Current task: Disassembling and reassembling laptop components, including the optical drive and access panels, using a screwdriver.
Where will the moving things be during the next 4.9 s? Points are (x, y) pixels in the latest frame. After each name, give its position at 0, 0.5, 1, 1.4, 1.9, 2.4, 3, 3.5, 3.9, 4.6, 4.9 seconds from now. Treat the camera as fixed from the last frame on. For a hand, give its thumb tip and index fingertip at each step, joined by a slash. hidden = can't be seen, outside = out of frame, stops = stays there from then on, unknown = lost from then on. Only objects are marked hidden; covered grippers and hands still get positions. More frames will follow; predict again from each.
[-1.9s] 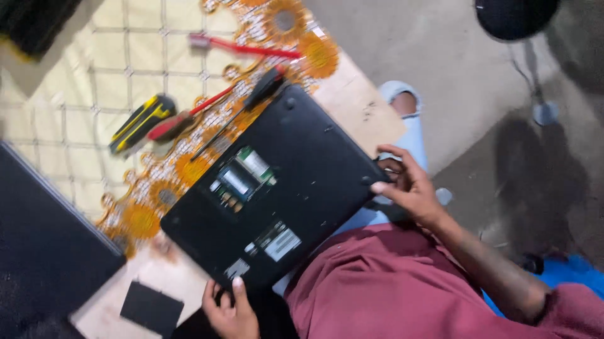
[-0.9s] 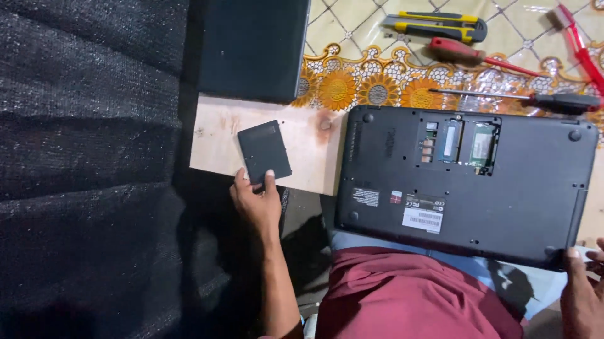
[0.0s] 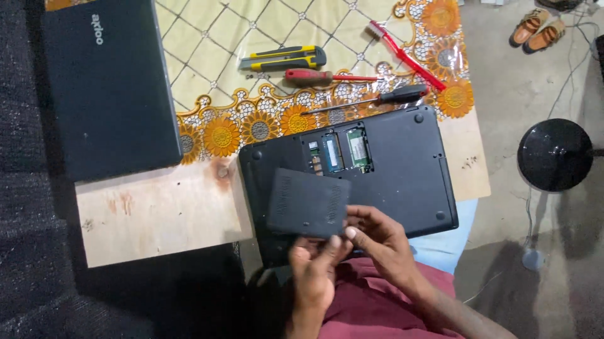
small black plastic access panel: (309, 202) (342, 204) (351, 216) (351, 224) (356, 233) (361, 236) (339, 150) (335, 150) stops
left hand: (338, 239)/(333, 229) (353, 248)/(350, 242) (321, 243)/(328, 235) (311, 241)/(315, 228) (317, 240)/(324, 230) (325, 238)/(320, 224) (307, 148)/(301, 128) (305, 145)/(299, 127) (304, 146)/(300, 128) stops
right hand: (350, 233)/(344, 211) (371, 235)/(372, 239) (403, 211)/(394, 195) (391, 217)/(380, 202) (395, 224)/(389, 202) (391, 248)/(393, 200) (373, 162)/(369, 116) (369, 147)/(360, 113) (367, 147)/(362, 114) (362, 146)/(356, 116) (362, 146)/(353, 116)

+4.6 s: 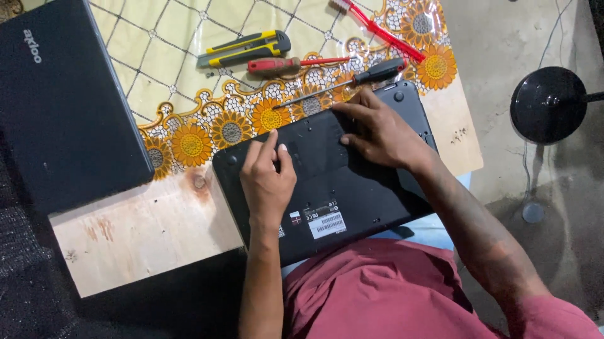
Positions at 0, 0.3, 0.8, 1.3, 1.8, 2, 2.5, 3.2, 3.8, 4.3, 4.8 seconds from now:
small black plastic access panel: (312, 145) (313, 145) (325, 174) (344, 223) (341, 215) (337, 211) (327, 184) (313, 146) stops
left hand: (279, 148)/(274, 131) (280, 147)/(276, 132) (288, 180)/(287, 172) (308, 234)/(309, 232) (301, 232)/(302, 233) (296, 224)/(298, 222) (289, 189)/(282, 179) (279, 144)/(275, 131) (282, 151)/(271, 131) (285, 151)/(277, 131) (289, 152)/(285, 127)
right hand: (343, 139)/(332, 107) (343, 138)/(330, 108) (363, 165)/(361, 153) (397, 220)/(384, 215) (396, 214)/(380, 214) (389, 205)/(377, 202) (361, 168)/(360, 149) (341, 131)/(338, 106) (341, 133)/(338, 112) (338, 132)/(331, 111) (340, 133)/(335, 117)

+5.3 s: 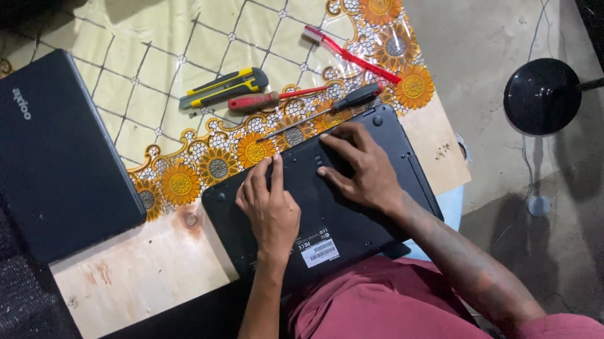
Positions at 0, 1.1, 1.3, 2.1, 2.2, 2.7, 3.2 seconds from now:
red-handled screwdriver: (275, 97) (275, 97) (275, 97) (266, 95) (294, 105) (298, 143) (297, 143)
left hand: (275, 192)/(280, 156) (284, 180)/(283, 157) (288, 183)/(285, 155) stops
right hand: (319, 168)/(322, 139) (307, 174)/(296, 157) (304, 171)/(298, 157) (272, 108)/(252, 77) (282, 125)/(271, 89) (292, 158)/(295, 127) (292, 157)/(289, 128)

